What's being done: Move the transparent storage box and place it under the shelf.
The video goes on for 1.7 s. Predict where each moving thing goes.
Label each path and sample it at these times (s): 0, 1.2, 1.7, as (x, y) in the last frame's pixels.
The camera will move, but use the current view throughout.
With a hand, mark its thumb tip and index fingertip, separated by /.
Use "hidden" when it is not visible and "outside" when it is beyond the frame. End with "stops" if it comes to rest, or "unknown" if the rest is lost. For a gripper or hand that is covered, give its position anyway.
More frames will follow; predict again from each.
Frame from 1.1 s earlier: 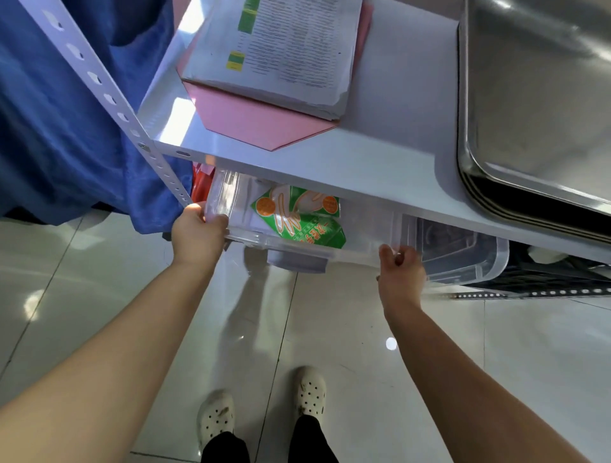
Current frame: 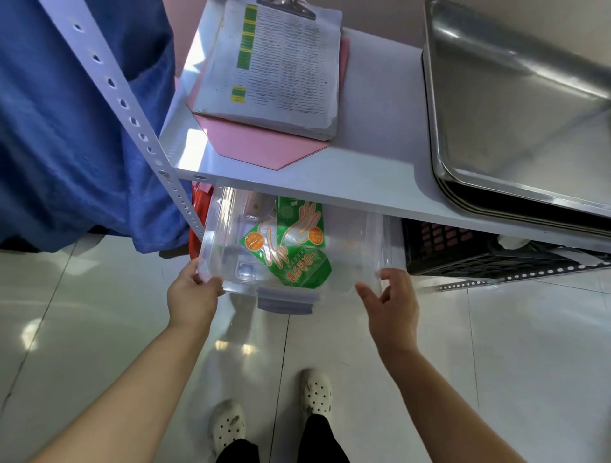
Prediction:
transparent storage box: (291, 243) (275, 253) (295, 234)
clear plastic box lid: (391, 246) (287, 243) (297, 225)
left hand: (217, 280)/(213, 257) (201, 282)/(206, 285) (230, 247)/(233, 248)
right hand: (358, 286)/(375, 277) (307, 296)/(309, 283) (358, 262)/(368, 262)

